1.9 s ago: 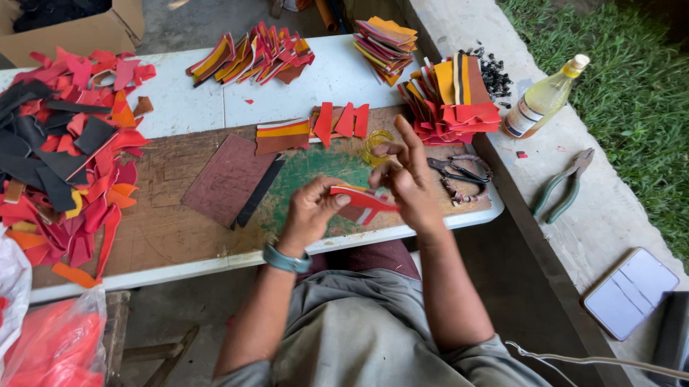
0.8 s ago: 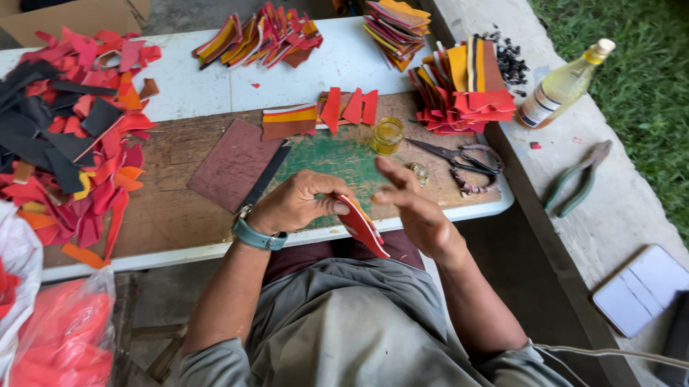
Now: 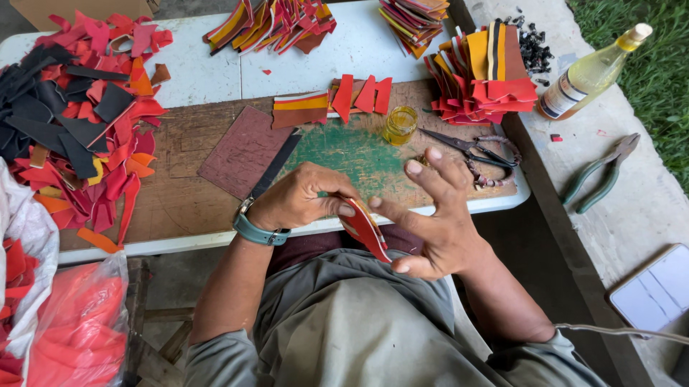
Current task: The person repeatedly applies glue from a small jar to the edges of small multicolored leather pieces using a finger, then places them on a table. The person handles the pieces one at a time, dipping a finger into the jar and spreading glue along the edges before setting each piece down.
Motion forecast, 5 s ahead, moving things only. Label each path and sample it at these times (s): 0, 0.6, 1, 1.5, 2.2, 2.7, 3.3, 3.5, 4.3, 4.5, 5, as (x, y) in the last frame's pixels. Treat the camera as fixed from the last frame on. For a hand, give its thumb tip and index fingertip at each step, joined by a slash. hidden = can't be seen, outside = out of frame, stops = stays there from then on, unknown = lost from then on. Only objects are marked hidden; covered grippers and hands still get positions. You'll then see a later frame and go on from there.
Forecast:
brown leather piece with yellow edge and red flap: (364, 227) (333, 213) (338, 211) (342, 215) (351, 200) (358, 218) (350, 208) (345, 206) (311, 160) (305, 157) (313, 164)
left hand: (355, 214)/(359, 204) (319, 206)/(320, 200) (324, 205)/(326, 198) (330, 208)/(331, 201) (335, 194)/(334, 187) (350, 211)/(344, 204) (334, 202)/(331, 193) (330, 198)/(328, 189) (335, 172)/(330, 147) (321, 161)/(324, 141) (318, 171)/(325, 155)
right hand: (390, 269)/(375, 207) (419, 138)/(408, 125) (418, 143)/(402, 130) (423, 147)/(400, 133) (433, 147)/(414, 119) (383, 224)/(351, 200) (395, 227)/(392, 187) (379, 242)/(383, 181) (350, 175)/(390, 118) (346, 199)/(400, 133) (360, 243)/(355, 187)

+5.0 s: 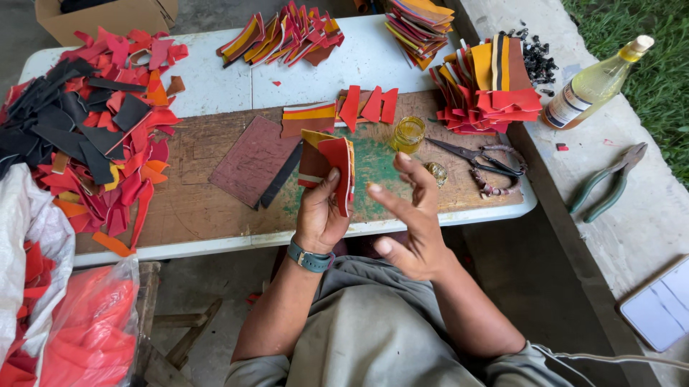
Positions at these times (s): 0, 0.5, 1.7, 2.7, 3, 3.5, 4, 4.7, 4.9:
brown leather piece with yellow edge and red flap: (327, 167) (331, 174) (307, 170) (303, 177) (309, 173) (309, 165) (328, 169) stops
left hand: (332, 173)/(338, 158) (335, 184)/(340, 162) (322, 175)/(320, 153) (315, 182)/(307, 165) (319, 178)/(317, 163) (327, 170)/(320, 151) (335, 184)/(336, 163) (333, 188)/(338, 166) (330, 188)/(335, 165)
right hand: (374, 241)/(370, 187) (376, 209)/(362, 159) (464, 192)/(419, 142) (437, 141)/(422, 129) (428, 142)/(419, 136) (359, 209)/(386, 145) (375, 227)/(374, 175) (361, 230)/(356, 184) (355, 228)/(350, 181)

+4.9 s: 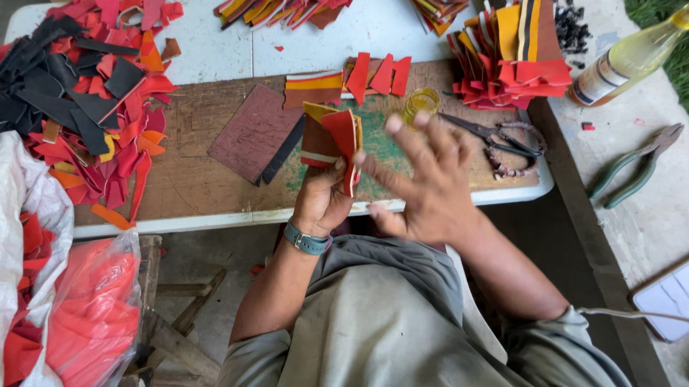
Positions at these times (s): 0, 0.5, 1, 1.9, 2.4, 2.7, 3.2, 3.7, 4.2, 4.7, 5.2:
brown leather piece with yellow edge and red flap: (332, 142) (323, 142) (323, 146) (328, 148) (327, 145) (333, 163) (338, 169) (334, 165) (344, 167) (347, 172) (290, 142)
left hand: (337, 162)/(343, 137) (332, 160)/(338, 142) (335, 161)/(342, 145) (339, 166)/(345, 150) (338, 169)/(341, 146) (340, 188)/(354, 164) (338, 192)/(347, 164) (339, 186)/(345, 159) (346, 187)/(357, 165) (352, 192)/(360, 162) (315, 151)/(301, 130)
right hand: (363, 205)/(359, 155) (361, 253)/(347, 209) (363, 246)/(352, 207) (374, 239)/(361, 197) (364, 242)/(353, 196) (376, 220)/(363, 179) (391, 215)/(376, 165) (376, 225)/(363, 188) (385, 221)/(375, 179) (388, 204)/(380, 153) (400, 227)/(397, 184)

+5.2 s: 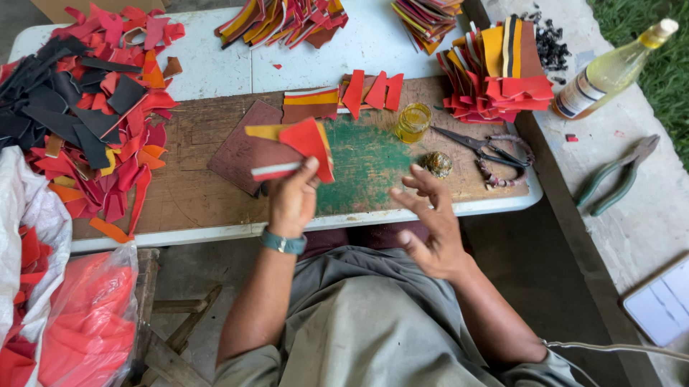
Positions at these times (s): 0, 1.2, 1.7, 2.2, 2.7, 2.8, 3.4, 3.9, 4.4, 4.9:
brown leather piece with yellow edge and red flap: (289, 152) (339, 137) (418, 165) (433, 171) (435, 171) (436, 170) (439, 168) (395, 196) (295, 102) (293, 102)
striped leather piece with crimson flap: (310, 103) (310, 103) (330, 88) (332, 95) (334, 92) (334, 92) (340, 98) (329, 94) stops
left hand: (314, 161)/(300, 141) (357, 161)/(347, 126) (331, 93)/(331, 77) (328, 99)/(335, 80) (329, 91)/(335, 78) (328, 92)/(332, 82) (332, 99)/(348, 82) (389, 196)/(391, 177) (298, 98)/(295, 87) (275, 52)/(270, 50)
right hand: (397, 235)/(393, 193) (392, 162)/(434, 99) (435, 181)/(475, 117) (446, 185)/(487, 129) (449, 187)/(490, 130) (449, 186)/(491, 131) (451, 185)/(493, 126) (394, 199)/(418, 131) (392, 189)/(421, 135) (387, 192)/(401, 144)

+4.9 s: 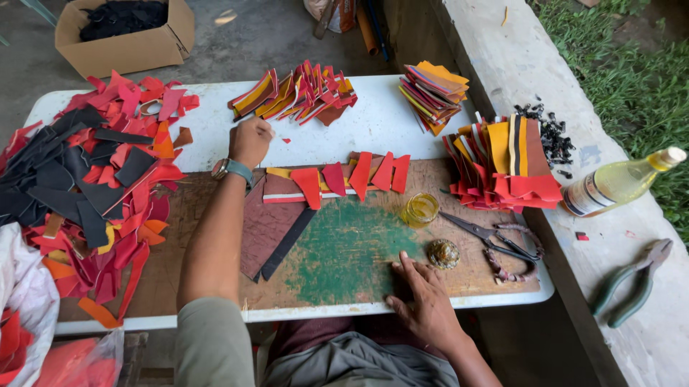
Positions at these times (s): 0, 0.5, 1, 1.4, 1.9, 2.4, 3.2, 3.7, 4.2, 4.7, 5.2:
brown and yellow leather piece with red flap: (254, 94) (254, 90) (240, 75) (315, 181) (385, 338) (370, 351) (375, 353) (378, 364) (351, 288) (367, 307) (352, 293)
left hand: (273, 133)/(269, 130) (279, 88)/(259, 81) (234, 92)/(232, 86) (279, 161)/(291, 146) (369, 297)/(369, 275) (359, 310)/(361, 285) (365, 307)/(365, 293) (366, 309)/(366, 294) (366, 292)/(359, 261) (349, 289)/(354, 278) (355, 290)/(350, 275)
right hand: (389, 300)/(405, 249) (389, 302)/(405, 257) (396, 304)/(413, 259) (394, 275)/(426, 219) (396, 287)/(452, 229) (398, 292)/(432, 245) (403, 298)/(414, 257) (394, 330)/(412, 258) (382, 269)/(414, 224) (438, 257)/(448, 219) (429, 248)/(418, 221)

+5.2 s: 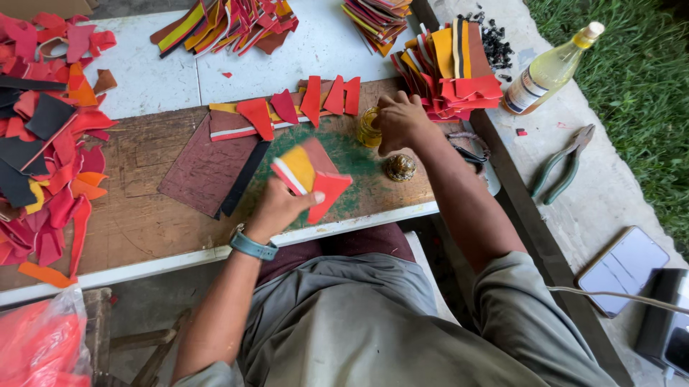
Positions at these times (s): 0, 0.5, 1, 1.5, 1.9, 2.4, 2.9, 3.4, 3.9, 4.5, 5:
brown and yellow leather piece with red flap: (310, 177) (318, 173) (325, 182) (295, 181) (302, 181) (327, 182) (323, 184) (323, 187) (313, 189) (311, 188) (290, 188)
left hand: (319, 195)/(313, 182) (319, 181)/(322, 166) (324, 189)/(329, 174) (299, 190)/(302, 175) (302, 189)/(307, 176) (328, 192)/(332, 175) (328, 194)/(329, 174) (328, 201)/(329, 178) (331, 198)/(324, 174) (325, 194)/(327, 175) (305, 194)/(297, 178)
right hand: (387, 155)/(376, 133) (403, 209)/(392, 166) (373, 217)/(363, 175) (407, 142)/(379, 124) (416, 143)/(383, 124) (387, 215)/(377, 169) (377, 234)/(356, 194) (384, 219)/(376, 186) (381, 241)/(365, 205) (377, 242)/(347, 224) (405, 144)/(378, 127)

